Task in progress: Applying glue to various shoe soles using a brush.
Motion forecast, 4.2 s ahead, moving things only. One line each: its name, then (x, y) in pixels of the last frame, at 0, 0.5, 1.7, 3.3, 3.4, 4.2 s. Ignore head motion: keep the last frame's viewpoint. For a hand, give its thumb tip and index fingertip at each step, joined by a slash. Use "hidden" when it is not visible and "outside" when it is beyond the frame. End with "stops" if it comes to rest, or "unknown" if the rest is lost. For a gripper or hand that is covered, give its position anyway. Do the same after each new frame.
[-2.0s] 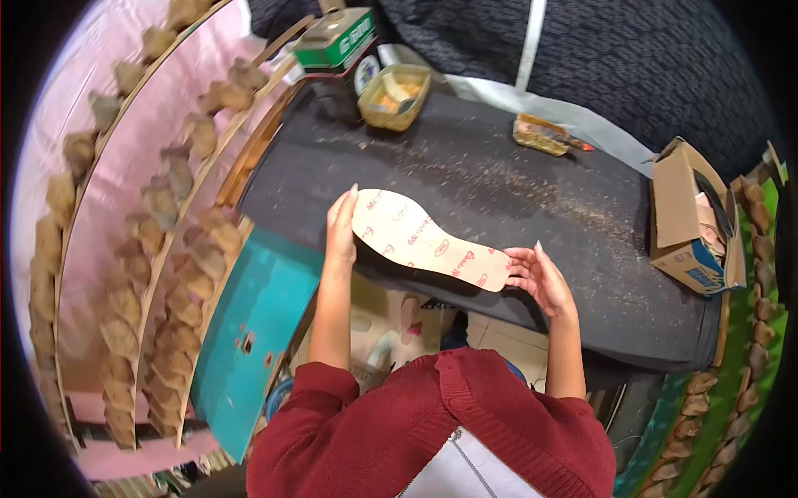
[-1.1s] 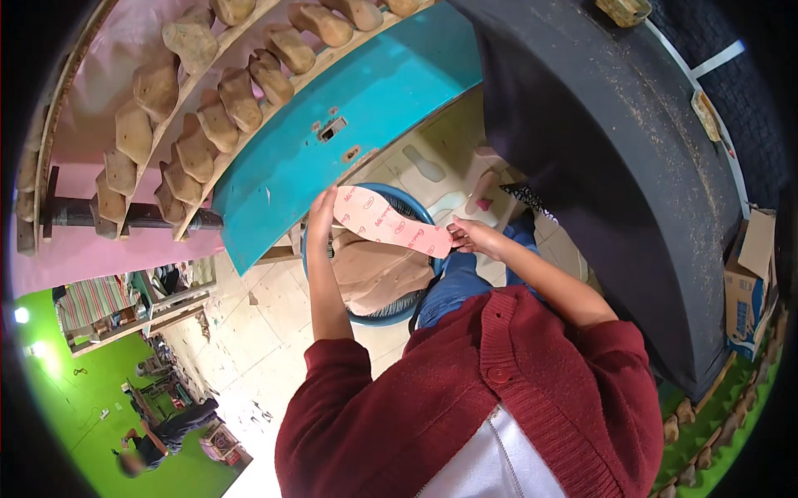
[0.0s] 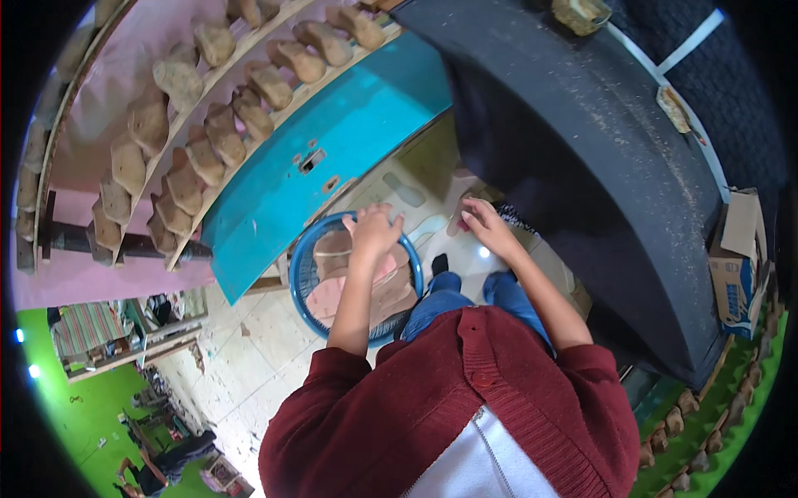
cream insole with red print: hidden hidden hidden (755, 272) (754, 272) (779, 273)
left hand: (400, 216)/(388, 210) (601, 205)/(591, 184) (747, 271)/(755, 259) (756, 275)/(759, 259) (756, 276)/(759, 259) (765, 241)/(770, 223)
right hand: (465, 216)/(464, 204) (657, 250)/(664, 233) (733, 319)/(737, 314) (752, 282)/(751, 282) (751, 282)/(750, 282) unknown

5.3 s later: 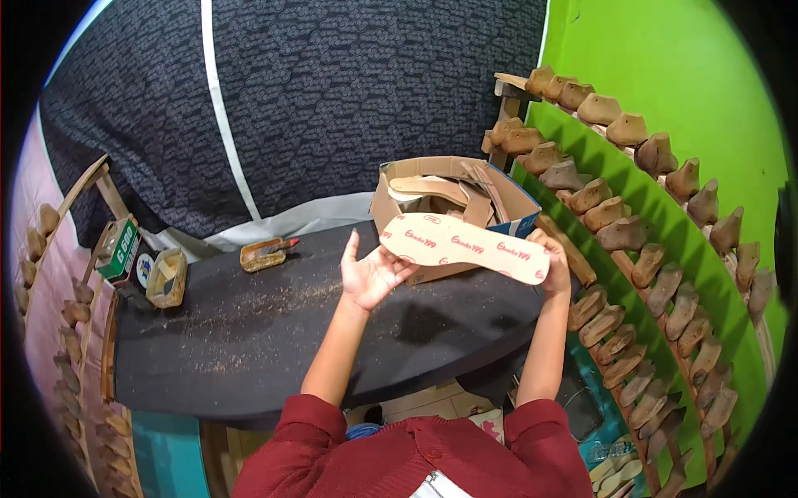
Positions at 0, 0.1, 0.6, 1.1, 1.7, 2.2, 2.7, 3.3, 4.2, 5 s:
cream insole with red print: (461, 245) (443, 263) (338, 355) (287, 352) (260, 332) (256, 330) (254, 328) stops
glue brush with red-tipped handle: (276, 248) (276, 248) (276, 248) (276, 248) (276, 248) (276, 248) (276, 248) (275, 243) (282, 305) (275, 304)
left hand: (353, 233)/(401, 233) (335, 251)/(384, 249) (251, 374)/(288, 362) (218, 379)/(244, 365) (238, 363)/(210, 326) (226, 355)/(223, 317) (226, 352)/(223, 317) (225, 352)/(222, 317) stops
right hand: (542, 256)/(534, 256) (521, 272)/(517, 273) (405, 330)/(402, 331) (346, 324)/(345, 323) (315, 310)/(315, 309) (315, 315)/(314, 312) (312, 276)/(314, 273) (293, 231)/(294, 234) (305, 293)/(305, 295) (299, 294)/(299, 296)

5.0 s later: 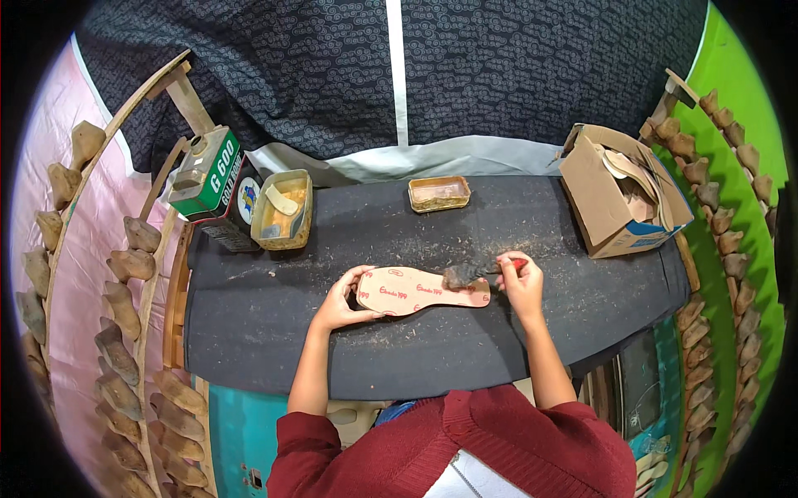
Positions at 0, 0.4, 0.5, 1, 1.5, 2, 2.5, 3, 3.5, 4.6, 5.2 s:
glue brush with red-tipped handle: (481, 270) (515, 279) (511, 278) (472, 279) (506, 283) (462, 288) (512, 290) (510, 294) (521, 283) (425, 283) (505, 290)
left hand: (380, 318)/(372, 269) (380, 317)/(372, 267) (380, 317)/(372, 267) (378, 315)/(370, 265) (377, 314)/(361, 256) (377, 314)/(365, 259) (376, 315)/(365, 262) unknown
right hand: (505, 259)/(501, 259) (540, 265)/(535, 267) (536, 264)/(531, 266) (498, 270)/(494, 268) (530, 272)/(525, 271) (490, 279)/(485, 274) (534, 278)/(529, 279) (531, 280)/(528, 281) (543, 274)/(538, 277) (460, 272)/(449, 269) (529, 275)/(525, 277)

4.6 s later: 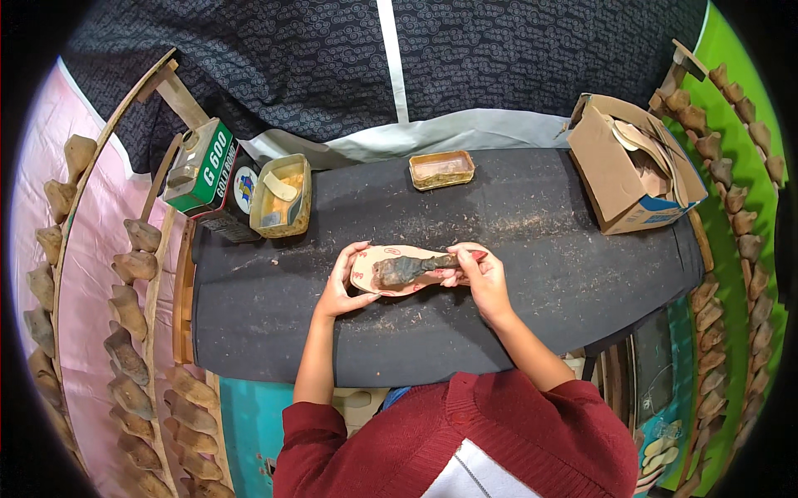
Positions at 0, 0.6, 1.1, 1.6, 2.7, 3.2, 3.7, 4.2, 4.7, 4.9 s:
cream insole with red print: (413, 269) (415, 268) (414, 269) (417, 268) (383, 267) (370, 269) (410, 368) (475, 471) outside outside
glue brush with red-tipped handle: (426, 265) (513, 269) (507, 266) (521, 263) (465, 168) stops
left hand: (378, 298)/(365, 242) (377, 299)/(364, 243) (378, 299)/(364, 243) (376, 299)/(363, 243) (346, 288)/(341, 234) (319, 287)/(322, 234) (342, 375)/(329, 310) outside/(400, 458) outside outside
right hand: (464, 252)/(453, 248) (539, 253)/(535, 255) (539, 249)/(533, 249) (547, 245)/(543, 246) (496, 161)/(486, 169) (502, 235)/(479, 240) (507, 319)/(473, 331) (530, 389)/(504, 401) (498, 429)/(481, 435) (469, 449)/(455, 450)

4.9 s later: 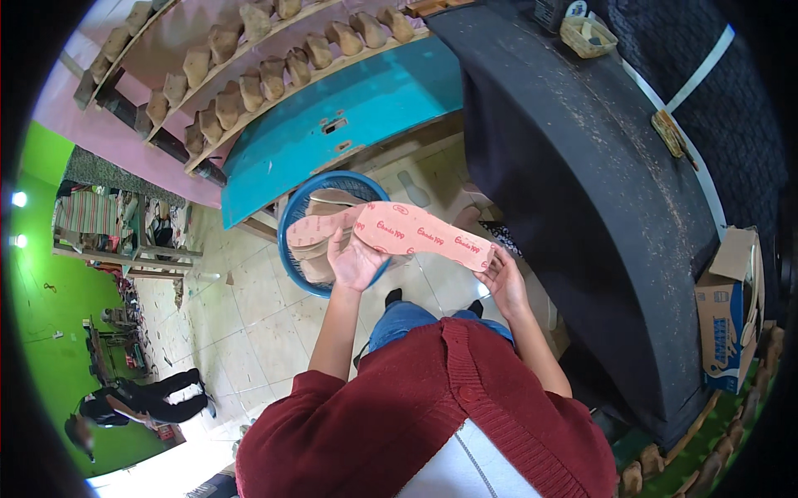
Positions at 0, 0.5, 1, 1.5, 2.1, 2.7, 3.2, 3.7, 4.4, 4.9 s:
cream insole with red print: (423, 233) (330, 227) (330, 224) (337, 220) stops
left hand: (333, 227)/(371, 208) (280, 217)/(300, 228) (286, 223)/(293, 231) (348, 210)/(346, 203) (534, 226)/(534, 204) (669, 287)/(676, 263) (727, 264)/(739, 227) (741, 270)/(755, 239) (750, 287)/(762, 265) (756, 260)/(757, 259)
right hand: (504, 250)/(488, 244) (395, 220)/(390, 222) (385, 213)/(388, 211) (428, 230)/(440, 226) (578, 281)/(606, 277) (671, 340)/(688, 343) (716, 316)/(727, 322) (751, 295)/(746, 292) (748, 311)/(750, 297) (742, 336)/(752, 314)

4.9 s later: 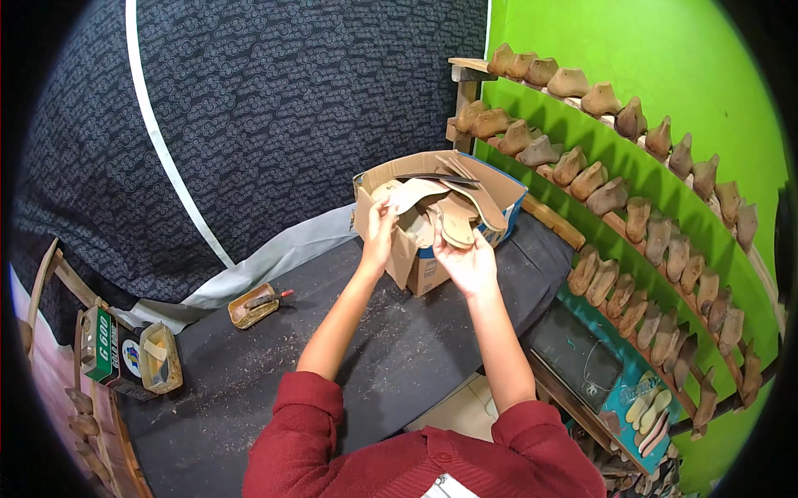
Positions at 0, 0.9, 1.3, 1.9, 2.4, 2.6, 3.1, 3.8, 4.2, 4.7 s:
plain tan insole: (454, 224) (413, 343) (377, 406) (320, 398) (280, 380) (280, 376) stops
glue brush with red-tipped handle: (268, 299) (268, 299) (268, 299) (268, 299) (268, 299) (268, 299) (258, 291) (295, 357) (358, 355) (309, 366)
left hand: (390, 209)/(389, 199) (309, 342)/(343, 327) (295, 448)/(316, 426) (250, 428)/(266, 412) (214, 374)/(237, 364) (217, 360)/(244, 353) (219, 354)/(245, 346) (211, 361)/(237, 346) stops
right hand: (474, 228)/(452, 216) (493, 315)/(466, 336) (443, 344)/(420, 362) (378, 356)/(368, 352) (313, 326)/(320, 315) (296, 287)/(301, 290) (281, 278)/(279, 277) (319, 350)/(314, 346) (384, 344)/(379, 343) (340, 360)/(331, 351)

